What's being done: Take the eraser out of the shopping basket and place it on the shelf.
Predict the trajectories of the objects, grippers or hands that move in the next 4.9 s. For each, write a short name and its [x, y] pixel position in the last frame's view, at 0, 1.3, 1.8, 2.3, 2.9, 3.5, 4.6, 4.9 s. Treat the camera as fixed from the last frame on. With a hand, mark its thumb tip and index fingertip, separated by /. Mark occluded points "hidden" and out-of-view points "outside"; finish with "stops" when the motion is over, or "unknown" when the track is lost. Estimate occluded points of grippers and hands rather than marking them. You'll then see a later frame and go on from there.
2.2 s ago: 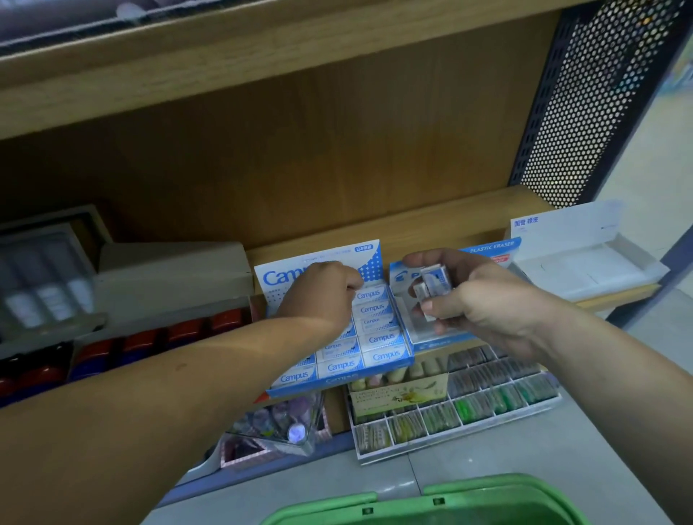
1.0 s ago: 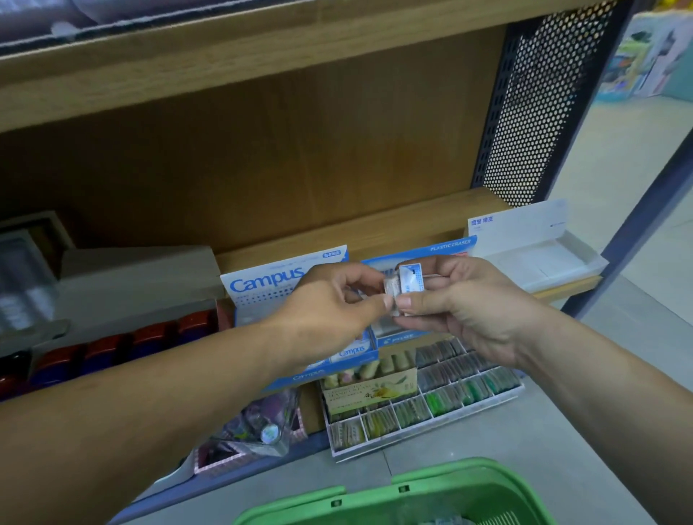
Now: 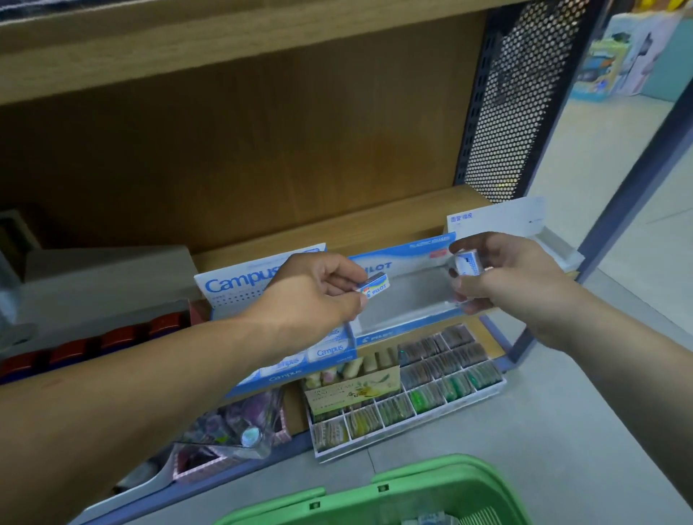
blue and white Pilot eraser: [374, 286] hidden hidden hidden hidden hidden [406, 312] [406, 312]
blue and white Campus eraser: [461, 264] [364, 295] [235, 286] [254, 290] [282, 300] hidden hidden hidden
blue and white Campus eraser: [470, 263] [386, 285] [321, 296] [316, 291] [321, 296] [258, 297] [233, 311] [233, 312]
left hand: [362, 300]/[365, 283] [360, 279]/[349, 269] [239, 295]/[252, 265] [247, 301]/[263, 270] [250, 309]/[269, 313] [255, 306]/[256, 293] [196, 294]/[202, 309] [198, 296]/[205, 310]
right hand: [455, 285]/[447, 258] [380, 289]/[372, 273] [317, 298]/[323, 281] [323, 292]/[326, 279] [329, 297]/[330, 284] [277, 296]/[285, 284] [249, 301]/[233, 307] [249, 310]/[225, 305]

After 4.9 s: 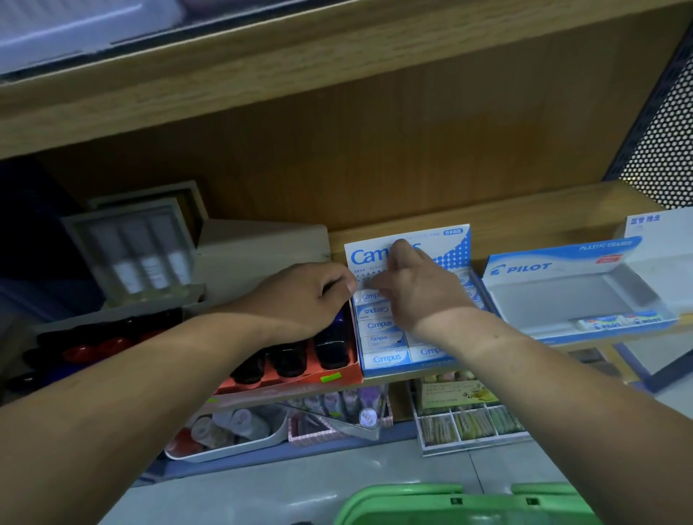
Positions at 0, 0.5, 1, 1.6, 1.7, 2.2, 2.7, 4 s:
left hand: [356, 277]/[356, 292] [357, 284]/[358, 282] outside outside outside outside outside outside/[600, 520]
right hand: [388, 296]/[363, 288] [380, 310]/[379, 286] outside outside outside outside outside outside

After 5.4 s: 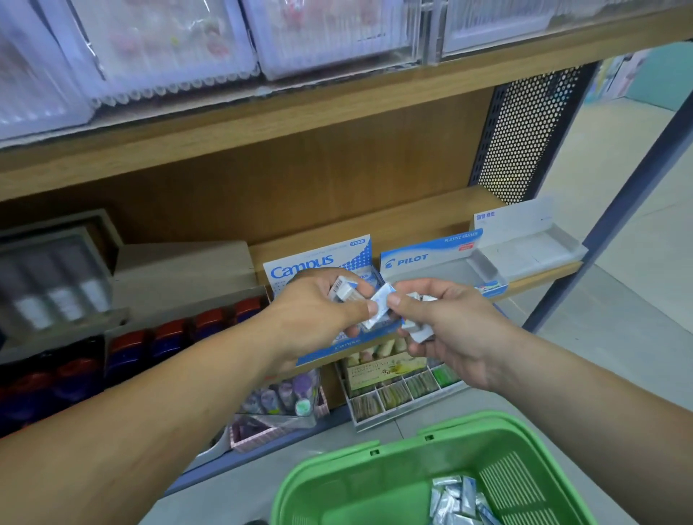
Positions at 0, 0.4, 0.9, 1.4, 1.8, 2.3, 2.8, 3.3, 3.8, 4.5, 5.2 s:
blue and white Campus eraser: [378, 305] [369, 321] [381, 321] stops
blue and white Pilot eraser: hidden hidden hidden [372, 288] [370, 280] [381, 276] [370, 276] [416, 268] [451, 290] [441, 301] [441, 301]
blue and white Campus eraser: [344, 289] [349, 299] [358, 295] [355, 287] [339, 278] [355, 271] [340, 265] [393, 271] [440, 276] [427, 265] [345, 302]
white eraser: hidden hidden hidden hidden hidden [354, 301] [333, 301] hidden hidden hidden hidden
handful of small erasers: [418, 318] [424, 293] [429, 294] [405, 290] [408, 290] [415, 283] [408, 283] [460, 272] [512, 290] [500, 295] [409, 284]
left hand: [374, 304]/[371, 298] [369, 312]/[365, 309] [379, 310]/[376, 301] [388, 305]/[369, 306] [362, 292]/[362, 282] [377, 277]/[379, 280] [363, 278]/[364, 271] [418, 277]/[423, 260] [445, 288]/[451, 285] [441, 275]/[434, 261] [337, 296]/[336, 298]
right hand: [386, 302]/[389, 294] [408, 306]/[400, 283] [409, 313]/[406, 289] [369, 293]/[372, 284] [376, 273]/[379, 277] [381, 271]/[388, 276] [372, 285]/[382, 275] [422, 271]/[429, 270] [485, 299]/[483, 270] [475, 298]/[470, 271] [384, 297]/[380, 283]

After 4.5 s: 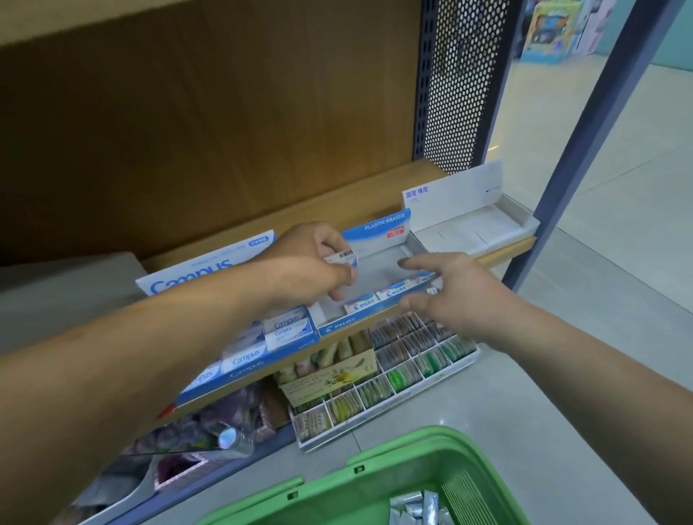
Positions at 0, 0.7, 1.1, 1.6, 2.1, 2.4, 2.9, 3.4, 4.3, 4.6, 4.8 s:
blue and white Campus eraser: [341, 260] [232, 318] [244, 355] stops
white eraser: hidden hidden hidden [192, 335] [209, 311] [220, 304] [423, 239] hidden hidden hidden hidden
handful of small erasers: [433, 288] [308, 289] [306, 322] [252, 306] [267, 307] [283, 317] [479, 269] [502, 271] [416, 264] [420, 285] [403, 289]
blue and white Pilot eraser: hidden hidden hidden hidden hidden hidden hidden hidden [346, 261] [331, 272] [335, 289]
left hand: [358, 271]/[351, 255] [219, 313]/[221, 314] [233, 346]/[236, 352] [186, 264]/[225, 287] [208, 319]/[222, 280] [218, 298]/[219, 284] [415, 242]/[410, 232] [455, 248]/[453, 249] [366, 275]/[347, 261] [343, 285]/[340, 270] [339, 291]/[348, 265]
right hand: [402, 295]/[399, 262] [277, 309]/[273, 291] [280, 347]/[261, 327] [207, 336]/[201, 306] [217, 320]/[223, 298] [235, 327]/[244, 307] [460, 273]/[450, 244] [479, 269]/[480, 240] [384, 268]/[385, 255] [394, 287]/[390, 282] [390, 299]/[375, 287]

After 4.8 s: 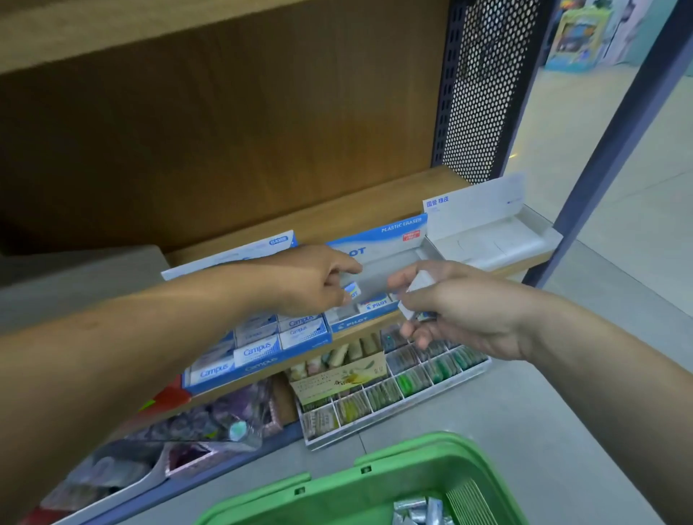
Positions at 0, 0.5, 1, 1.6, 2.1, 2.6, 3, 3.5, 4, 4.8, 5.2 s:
blue and white Pilot eraser: [351, 291] [350, 309] [348, 313] hidden hidden hidden hidden [348, 315] [348, 315] hidden hidden
white eraser: [417, 291] [413, 280] [401, 289] [329, 304] [454, 251] [497, 236] hidden hidden hidden hidden hidden
blue and white Pilot eraser: hidden hidden [420, 295] [357, 292] [532, 251] [549, 254] [539, 253] [466, 258] [401, 254] [433, 275] [433, 279]
left hand: [354, 293]/[364, 268] [354, 306]/[346, 303] [350, 307]/[354, 304] [336, 295]/[343, 283] [447, 249]/[445, 238] [493, 236]/[489, 229] [498, 257]/[498, 253] [460, 249]/[450, 238] [402, 253]/[397, 239] [432, 270]/[421, 270] [394, 271]/[414, 264]
right hand: [405, 304]/[390, 291] [408, 279]/[408, 278] [397, 287]/[396, 280] [336, 308]/[338, 288] [517, 254]/[514, 242] [539, 263]/[543, 253] [538, 265]/[539, 249] [469, 270]/[464, 255] [444, 264]/[435, 242] [439, 285]/[446, 261] [437, 289]/[448, 263]

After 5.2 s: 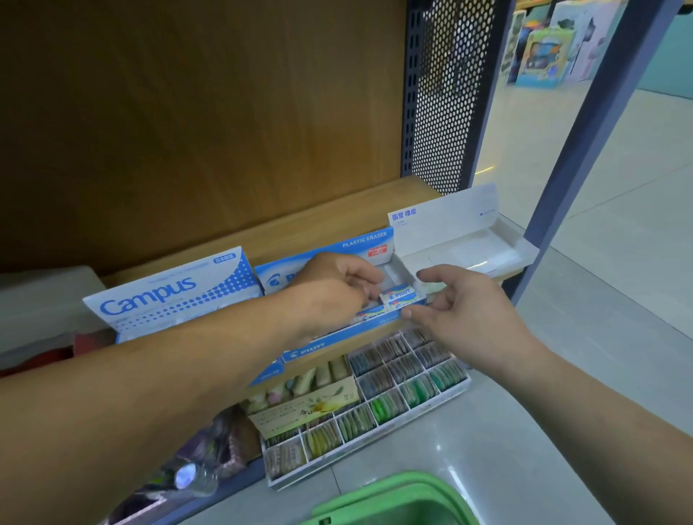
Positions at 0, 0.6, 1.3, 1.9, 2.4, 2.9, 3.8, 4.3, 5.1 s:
left hand: [357, 288]/[379, 280] outside outside outside outside outside outside outside [155, 515]/[164, 503]
right hand: [403, 307]/[414, 277] outside outside outside outside outside outside outside outside

